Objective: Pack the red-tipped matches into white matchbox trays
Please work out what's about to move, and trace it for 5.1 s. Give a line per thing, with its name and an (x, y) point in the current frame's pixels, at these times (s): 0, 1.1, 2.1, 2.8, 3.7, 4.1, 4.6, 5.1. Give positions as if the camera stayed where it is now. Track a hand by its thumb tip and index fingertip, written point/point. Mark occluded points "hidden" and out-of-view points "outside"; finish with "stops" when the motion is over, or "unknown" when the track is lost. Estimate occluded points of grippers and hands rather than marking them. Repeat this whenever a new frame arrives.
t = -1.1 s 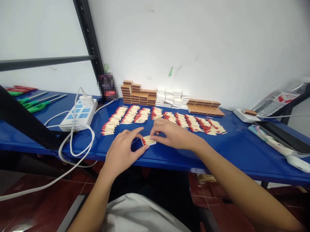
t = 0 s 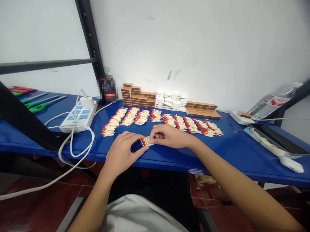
red-tipped match: hidden (159, 122) (155, 124) (149, 142) hidden hidden hidden hidden
left hand: (147, 147)/(146, 140) (147, 146)/(145, 143) (147, 146)/(145, 142) (147, 147)/(145, 141) (147, 146)/(142, 146) (147, 147)/(138, 148) (145, 146)/(141, 143) (144, 146)/(143, 140)
right hand: (149, 143)/(152, 143) (160, 122)/(162, 123) (158, 123)/(159, 126) (151, 140)/(152, 143) (148, 143)/(144, 145) (153, 143)/(146, 145) (175, 108)/(175, 111) (147, 102)/(149, 97)

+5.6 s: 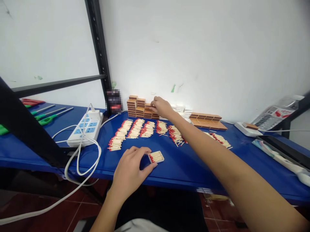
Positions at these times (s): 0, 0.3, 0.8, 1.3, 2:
white matchbox tray: (156, 157) (154, 155) (152, 153) (151, 149) (153, 152)
brown matchbox sleeve: (155, 106) (164, 132) (170, 149) stops
left hand: (153, 162)/(151, 153) (151, 159)/(150, 151) (151, 157)/(147, 153) (151, 155)/(147, 152) (153, 159)/(149, 153)
right hand: (152, 108)/(152, 107) (164, 131)/(166, 131) (166, 156)/(167, 146) (165, 155)/(164, 146) (166, 157)/(161, 144)

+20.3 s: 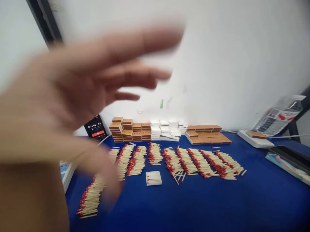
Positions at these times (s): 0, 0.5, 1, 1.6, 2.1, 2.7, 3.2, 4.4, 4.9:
white matchbox tray: (154, 179) (154, 179) (154, 179) (156, 172) (156, 173) (154, 170) (148, 158) (155, 168) (153, 163)
red-tipped match: hidden (158, 163) (156, 165) (154, 171) hidden hidden hidden hidden hidden

